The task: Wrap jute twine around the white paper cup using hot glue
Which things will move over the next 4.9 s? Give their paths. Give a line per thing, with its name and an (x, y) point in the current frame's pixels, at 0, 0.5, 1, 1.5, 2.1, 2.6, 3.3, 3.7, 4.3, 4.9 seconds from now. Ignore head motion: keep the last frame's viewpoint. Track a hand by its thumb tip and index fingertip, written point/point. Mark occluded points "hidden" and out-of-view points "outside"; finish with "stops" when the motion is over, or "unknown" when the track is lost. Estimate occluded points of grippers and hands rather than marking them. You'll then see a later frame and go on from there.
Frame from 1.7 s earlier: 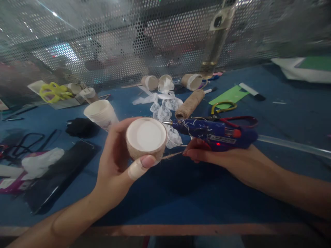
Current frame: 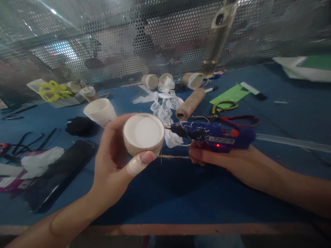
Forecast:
twine-wrapped white paper cup: (144, 136) (144, 136) (144, 138) (145, 139) (150, 145) (155, 149) (162, 156) (167, 161) (174, 170) (166, 163)
blue hot glue gun: (215, 135) (220, 133) (222, 134) (232, 136) (243, 131) (234, 129) (226, 132) (225, 134) (227, 142) (222, 138)
jute twine strand: (175, 157) (176, 153) (177, 155) (179, 154) (182, 150) (184, 150) (186, 156) stops
left hand: (151, 153)/(138, 118) (146, 144)/(138, 118) (142, 136)/(140, 120) (142, 134)/(142, 122) (145, 133)/(150, 127) (145, 137)/(156, 131) (149, 148)/(161, 132) (150, 154)/(165, 135) (159, 170)/(173, 142) (160, 155)/(170, 139)
right hand: (190, 152)/(195, 159) (191, 148)/(195, 149) (190, 149)/(195, 151) (192, 153)/(200, 152) (195, 145)/(204, 146) (193, 144)/(199, 144) (192, 148)/(200, 138) (191, 154)/(201, 143) (193, 162)/(202, 146) (188, 151)/(197, 145)

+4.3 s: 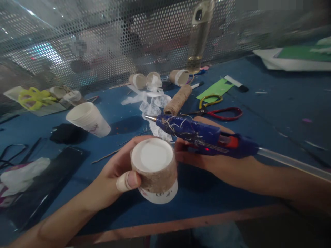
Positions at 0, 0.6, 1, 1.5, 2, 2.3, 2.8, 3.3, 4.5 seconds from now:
twine-wrapped white paper cup: (155, 169) (151, 163) (148, 156) (132, 145) (125, 145) (127, 146) (129, 146) stops
blue hot glue gun: (206, 137) (201, 133) (204, 134) (222, 139) (223, 153) (223, 153) (223, 159) (224, 161) (219, 163)
jute twine strand: (170, 154) (169, 154) (169, 155) (169, 151) (159, 148) hidden hidden hidden hidden
left hand: (137, 172)/(155, 142) (140, 157)/(156, 138) (136, 143)/(148, 132) (114, 134)/(135, 126) (104, 140)/(126, 124) (109, 142)/(127, 125) (116, 144)/(128, 124) (119, 144)/(130, 125) (121, 142)/(133, 130)
right hand: (177, 160)/(183, 143) (171, 149)/(179, 143) (171, 153)/(179, 149) (183, 154)/(191, 148) (189, 154)/(203, 160) (190, 154)/(202, 159) (192, 162)/(209, 163) (193, 161)/(209, 162) (189, 163)/(207, 162)

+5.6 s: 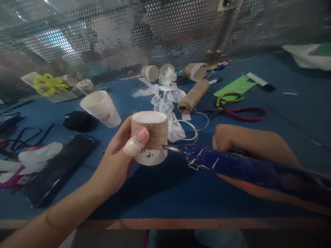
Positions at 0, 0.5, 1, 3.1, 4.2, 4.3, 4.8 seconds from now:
blue hot glue gun: (250, 169) (248, 176) (249, 175) (249, 178) (247, 176) (248, 175) (253, 137)
left hand: (143, 129)/(153, 119) (148, 136)/(149, 117) (149, 137)/(148, 116) (145, 132)/(152, 120) (131, 116)/(153, 119) (135, 117)/(153, 119) (131, 116)/(151, 118)
right hand: (221, 161)/(231, 163) (215, 157)/(234, 165) (214, 158)/(234, 163) (228, 154)/(235, 167) (223, 153)/(231, 164) (223, 153)/(231, 164) (207, 139)/(212, 138)

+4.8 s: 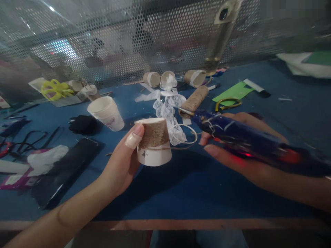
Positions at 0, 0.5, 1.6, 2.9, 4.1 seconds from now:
twine-wrapped white paper cup: (154, 141) (151, 139) (153, 139) (150, 135) (149, 136)
blue hot glue gun: (248, 141) (205, 129) (217, 126) (214, 129) (221, 127)
jute twine strand: (185, 144) (173, 146) (177, 147) (178, 151) (176, 146)
left hand: (137, 121)/(155, 123) (137, 123)/(152, 123) (145, 127)/(153, 125) (156, 144)/(144, 120) (150, 134)/(145, 120)
right hand: (207, 143)/(212, 142) (179, 143)/(182, 136) (185, 141)/(191, 147) (188, 142)/(197, 156) (188, 141)/(195, 141)

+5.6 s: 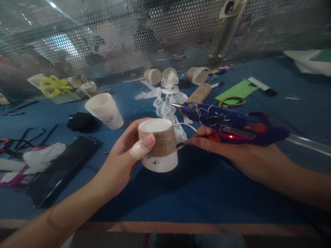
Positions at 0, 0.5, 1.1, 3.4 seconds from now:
twine-wrapped white paper cup: (158, 145) (165, 151) (170, 154) (175, 160)
blue hot glue gun: (231, 125) (230, 126) (227, 129) (220, 134)
left hand: (147, 133)/(156, 123) (155, 142)/(164, 129) (159, 151)/(168, 131) (175, 176)/(179, 140)
right hand: (192, 136)/(196, 138) (190, 139)/(202, 140) (190, 143)/(198, 143) (190, 144)/(188, 134)

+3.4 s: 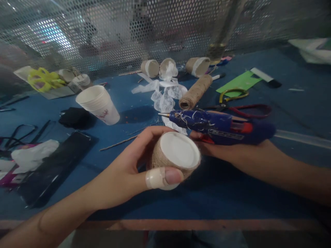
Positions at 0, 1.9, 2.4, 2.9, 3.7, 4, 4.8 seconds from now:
twine-wrapped white paper cup: (174, 157) (175, 158) (167, 151) (164, 146) (160, 145) (149, 133) (140, 130)
blue hot glue gun: (223, 127) hidden (223, 122) (227, 119) (232, 118) (244, 127) (247, 142)
jute twine strand: hidden hidden hidden (185, 143) (182, 140) (180, 135) hidden
left hand: (174, 174)/(178, 134) (177, 181)/(180, 138) (165, 147)/(170, 128) (151, 131)/(165, 123) (154, 121)/(162, 123) (138, 112)/(151, 111) (126, 110)/(138, 101)

